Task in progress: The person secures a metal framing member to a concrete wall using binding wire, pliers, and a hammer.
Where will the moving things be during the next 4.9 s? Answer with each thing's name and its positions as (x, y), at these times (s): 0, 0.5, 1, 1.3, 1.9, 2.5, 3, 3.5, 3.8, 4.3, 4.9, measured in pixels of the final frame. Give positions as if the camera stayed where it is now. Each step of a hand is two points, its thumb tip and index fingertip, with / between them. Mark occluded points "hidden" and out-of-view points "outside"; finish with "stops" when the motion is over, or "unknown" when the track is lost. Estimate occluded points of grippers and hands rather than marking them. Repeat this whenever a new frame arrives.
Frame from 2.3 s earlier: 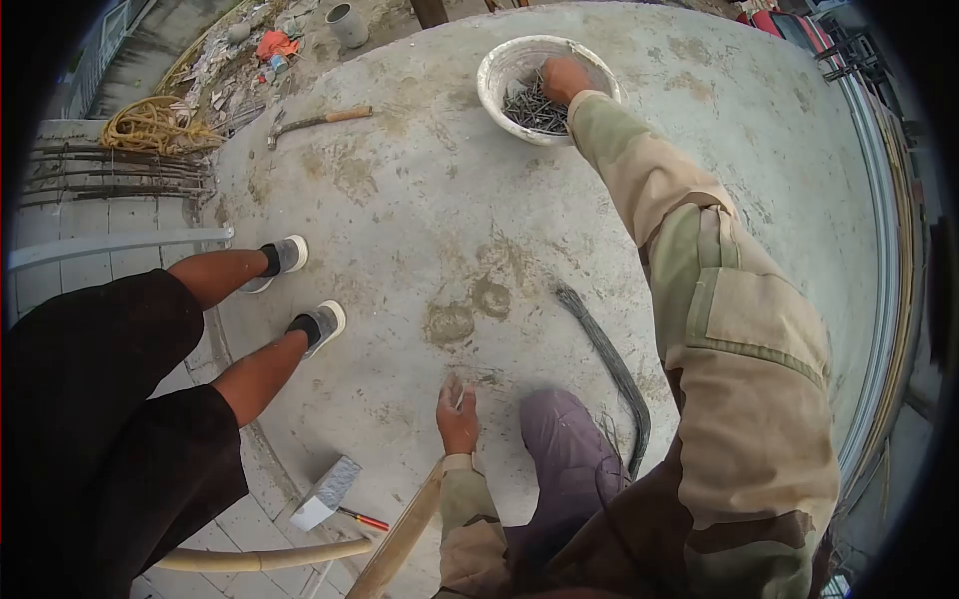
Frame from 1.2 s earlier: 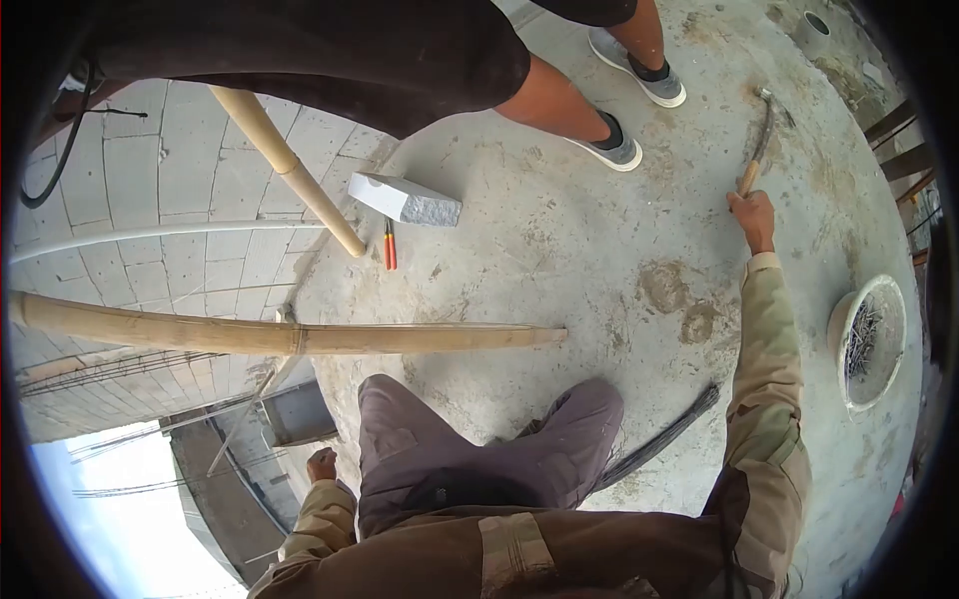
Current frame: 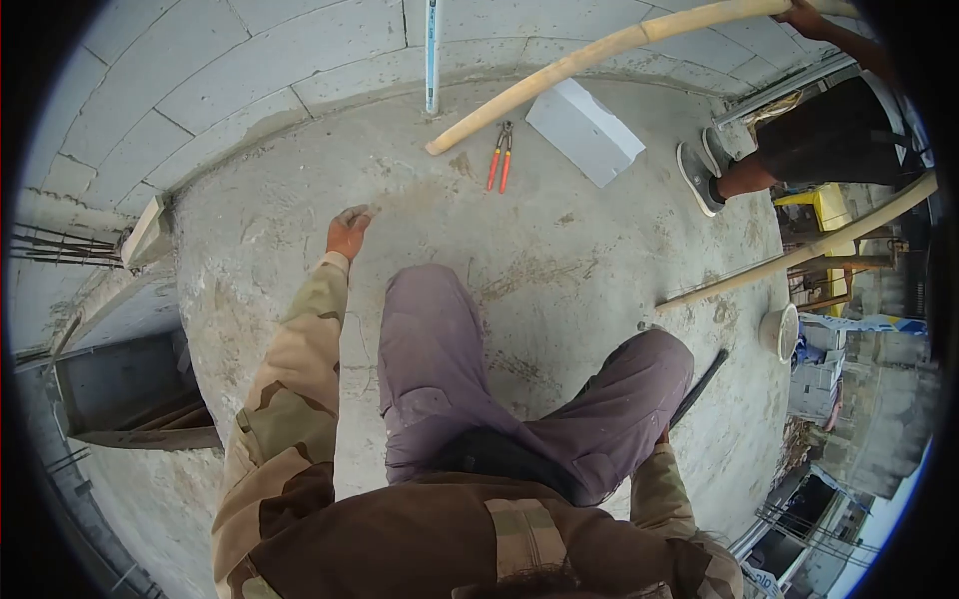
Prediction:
claw hammer: (652, 329) (524, 237) (523, 234) (523, 233) (523, 233) (523, 233) (523, 233) (523, 233) (523, 233) (519, 231) (482, 124)
split bamboo pole: (614, 45) (614, 45) (532, 96) (558, 104) (567, 99) (568, 101) (576, 101) (577, 99) (582, 92) (585, 88) (596, 81)
steel nails: (360, 217) hidden hidden hidden hidden hidden hidden hidden (442, 148) stops
left hand: (368, 214)/(366, 206) (435, 169)/(419, 134) (436, 163)/(437, 152) (446, 161)/(437, 147) (446, 163)/(436, 148) (447, 158)/(442, 143) (452, 156)/(450, 138) stops
right hand: (638, 408)/(643, 413) (554, 275)/(565, 278) (509, 152)/(505, 137) (439, 113)/(438, 108) (434, 135)/(434, 133) (447, 144)/(442, 132) (454, 138)/(451, 133) (455, 141)/(449, 132) (453, 140)/(448, 129) (523, 246)/(535, 239) (482, 147)/(493, 142)

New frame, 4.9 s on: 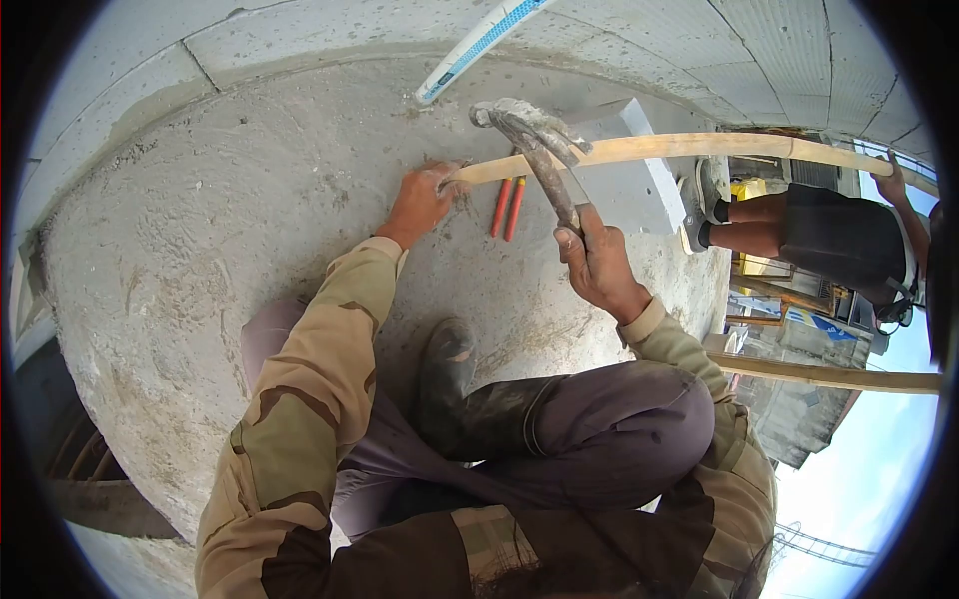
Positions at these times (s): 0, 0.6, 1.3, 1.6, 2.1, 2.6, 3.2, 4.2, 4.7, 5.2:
claw hammer: (545, 177) (528, 174) (526, 167) (513, 181) (590, 162) (534, 180) (510, 159) (502, 192) (499, 185) (594, 197)
split bamboo pole: (689, 144) (691, 145) (690, 145) (696, 144) (691, 145) (688, 144) (677, 147) (673, 146) (656, 151) (652, 154)
left hand: (467, 185)/(459, 164) (467, 188)/(459, 169) (466, 186)/(458, 170) (465, 183)/(459, 166) (466, 185)/(457, 169) (464, 184)/(459, 170) (465, 194)/(434, 158) (464, 188)/(437, 167) (463, 189)/(422, 165) (462, 188)/(425, 168)
right hand: (554, 235)/(568, 225) (543, 234)/(558, 232) (542, 222)/(554, 220) (538, 229)/(552, 222) (564, 220)/(575, 221) (537, 231)/(549, 229) (518, 220)/(530, 219) (513, 230)/(528, 233) (511, 233)/(526, 233) (539, 225)/(550, 225)

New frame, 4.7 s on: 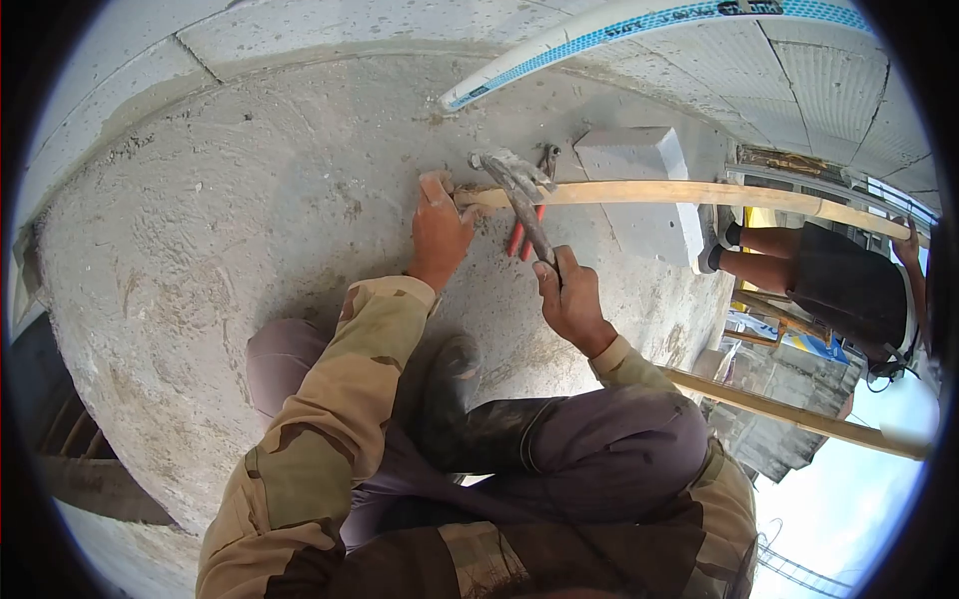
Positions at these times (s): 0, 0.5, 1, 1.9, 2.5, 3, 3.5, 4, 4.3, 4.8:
claw hammer: (526, 214) (630, 259) (537, 236) (531, 194) (533, 208) (554, 170) (568, 286) (529, 354) stops
split bamboo pole: (689, 192) (679, 185) (667, 183) (684, 177) (688, 175) (689, 179) (738, 203) (680, 236) stops
thin binding wire: hidden hidden hidden hidden hidden hidden hidden (280, 475) (303, 497) (382, 449)
left hand: (485, 210)/(444, 181) (484, 208)/(446, 185) (483, 211)/(444, 186) (484, 206)/(445, 183) (486, 206)/(448, 183) (487, 207)/(448, 183) (471, 207)/(447, 170) (214, 421)/(211, 412) (278, 476)/(263, 475) (142, 588)/(139, 567)
right hand: (534, 267)/(548, 267) (567, 274)/(577, 271) (543, 263)/(560, 269) (555, 223)/(573, 223) (556, 232)/(575, 228) (564, 217)/(584, 222) (586, 329)/(589, 356) (533, 377)/(547, 378) (562, 363)/(577, 363) (596, 388)/(605, 376)

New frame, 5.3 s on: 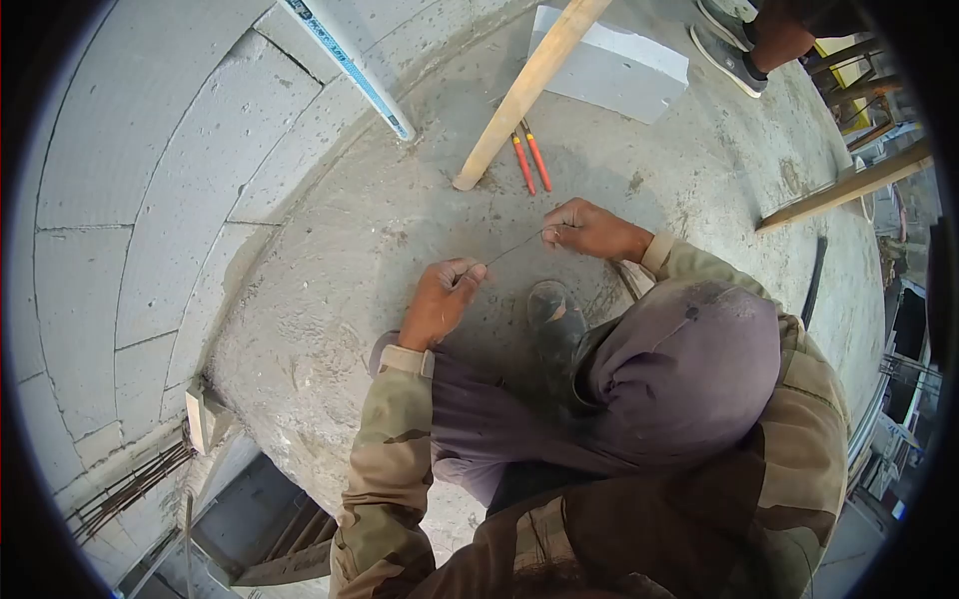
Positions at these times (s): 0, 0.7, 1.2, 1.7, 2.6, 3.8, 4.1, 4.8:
thin binding wire: (512, 247) (388, 122) (484, 61) (474, 113) (481, 188) (470, 186) (464, 183) (458, 181)
left hand: (479, 266)/(484, 277) (378, 156)/(381, 152) (450, 62)/(459, 66) (454, 126)/(460, 121) (454, 179)/(452, 179) (484, 186)/(496, 186) (482, 191)/(493, 191) (464, 194)/(475, 200)
right hand: (545, 236)/(557, 251) (535, 139)/(532, 148) (512, 69)/(484, 81) (514, 100)/(510, 97) (501, 228)/(497, 220) (486, 233)/(486, 221) (490, 184)/(488, 172) (483, 192)/(479, 190)

